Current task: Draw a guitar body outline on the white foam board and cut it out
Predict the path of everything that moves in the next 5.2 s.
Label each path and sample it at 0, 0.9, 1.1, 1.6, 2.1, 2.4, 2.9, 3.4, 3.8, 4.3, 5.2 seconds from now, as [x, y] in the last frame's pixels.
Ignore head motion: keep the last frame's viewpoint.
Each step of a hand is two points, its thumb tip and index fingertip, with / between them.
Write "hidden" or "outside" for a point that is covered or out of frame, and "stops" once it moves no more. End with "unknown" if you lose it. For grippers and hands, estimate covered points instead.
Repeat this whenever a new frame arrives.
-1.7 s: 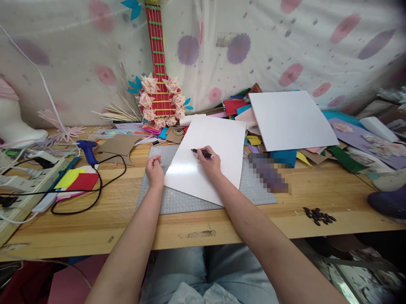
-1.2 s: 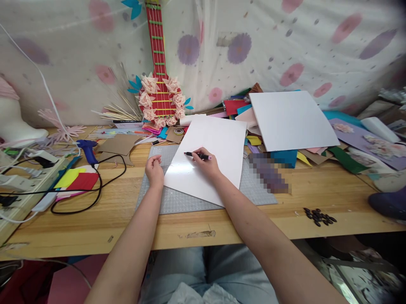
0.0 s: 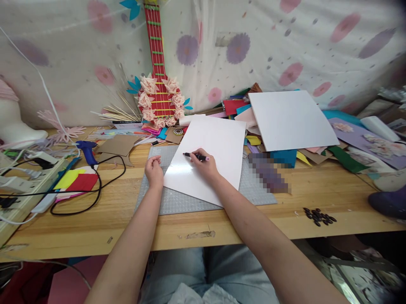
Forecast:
black marker with pink tip: [196, 156] [192, 160] [192, 159] [190, 165] [188, 165] [190, 164] [190, 163] [188, 165] [191, 169] [191, 170] [198, 173]
right hand: [191, 155]/[191, 157] [188, 158]/[189, 161] [188, 158]/[188, 159] [187, 163]/[187, 167] [184, 166]/[183, 165] [186, 163]/[186, 166] [186, 163]/[185, 165] [185, 165]/[184, 166] [187, 168]/[187, 171] [188, 169]/[187, 172] [194, 170]/[194, 174]

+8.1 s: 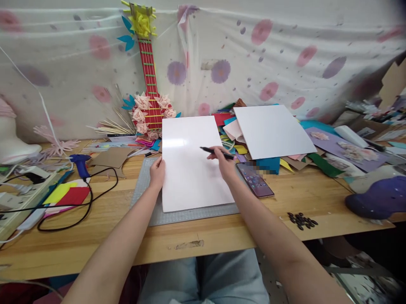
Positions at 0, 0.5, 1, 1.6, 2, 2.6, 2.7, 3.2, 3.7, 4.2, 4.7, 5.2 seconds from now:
black marker with pink tip: [218, 153] [205, 159] [200, 161] [200, 161] [203, 152] [202, 156] stops
left hand: [165, 161]/[168, 158] [166, 170]/[164, 162] [168, 173]/[170, 169] stops
right hand: [217, 148]/[211, 148] [202, 155]/[199, 156] [198, 158]/[196, 158] [197, 159]/[195, 158] [198, 150]/[198, 152] [198, 153]/[198, 156] stops

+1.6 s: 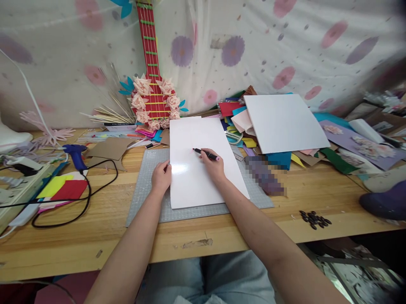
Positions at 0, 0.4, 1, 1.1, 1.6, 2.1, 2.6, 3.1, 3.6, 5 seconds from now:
black marker with pink tip: [206, 154] [210, 144] [209, 149] [208, 149] [209, 148] [209, 149] [209, 149] [209, 149] [209, 150] [203, 155]
right hand: [203, 152]/[201, 151] [205, 141]/[204, 144] [204, 145]/[204, 148] [205, 146]/[205, 149] [205, 145]/[206, 150] [205, 145]/[207, 150] [205, 146]/[206, 150] [205, 146]/[206, 150] [205, 146]/[206, 150] [199, 152]/[200, 156]

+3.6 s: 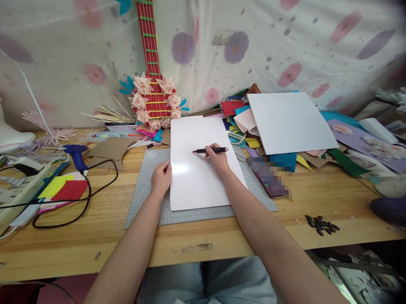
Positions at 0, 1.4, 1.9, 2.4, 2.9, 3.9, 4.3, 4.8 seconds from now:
black marker with pink tip: [211, 150] [203, 156] [203, 157] [213, 142] [206, 158] [205, 158] [205, 158] [202, 161]
right hand: [206, 147]/[207, 151] [200, 153]/[201, 157] [198, 155]/[199, 158] [207, 138]/[208, 144] [202, 157]/[201, 158] [201, 156]/[200, 158] [200, 157]/[200, 158] [197, 160]/[196, 161]

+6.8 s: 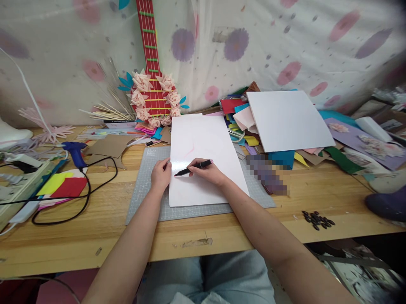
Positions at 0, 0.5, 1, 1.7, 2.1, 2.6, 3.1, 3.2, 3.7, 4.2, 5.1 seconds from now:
white foam board with pink outline: [202, 157] [202, 157] [202, 157] [202, 157] [202, 157] [202, 157] [202, 157] [202, 157] [202, 157] [202, 157] [205, 146]
black marker with pink tip: [193, 168] [193, 173] [192, 171] [193, 175] [192, 176] [196, 179] [199, 181] [199, 180] [198, 179] [202, 181] [272, 134]
left hand: [169, 163]/[171, 158] [169, 163]/[171, 158] [169, 163]/[172, 158] [169, 163]/[171, 158] [169, 163]/[171, 158] [169, 163]/[171, 158] [170, 163]/[172, 159] [170, 163]/[172, 158] [170, 163]/[172, 159] [170, 163]/[172, 159] [168, 154]/[170, 154]
right hand: [189, 168]/[188, 170] [189, 172]/[188, 174] [188, 173]/[186, 173] [189, 177]/[188, 177] [189, 177]/[188, 178] [192, 180]/[192, 181] [194, 181]/[196, 182] [194, 180]/[195, 182] [195, 181]/[195, 182] [198, 183]/[198, 183] [283, 138]/[270, 132]

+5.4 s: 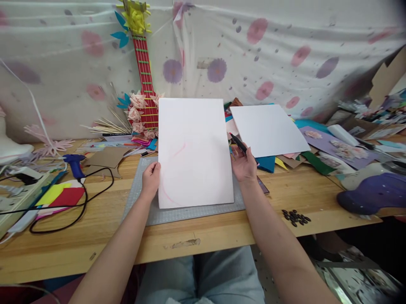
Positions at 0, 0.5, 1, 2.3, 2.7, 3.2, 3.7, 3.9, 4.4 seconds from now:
white foam board with pink outline: [193, 151] [189, 137] [184, 142] [189, 171] stops
black marker with pink tip: [241, 145] [242, 143] [235, 145] [208, 156] stops
left hand: [159, 164]/[161, 163] [152, 159]/[153, 158] [149, 157]/[147, 160] [156, 169]/[158, 170] stops
right hand: [249, 148]/[240, 143] [251, 145]/[242, 141] [240, 145]/[234, 141] [204, 152]/[207, 157] [204, 155]/[207, 160] stops

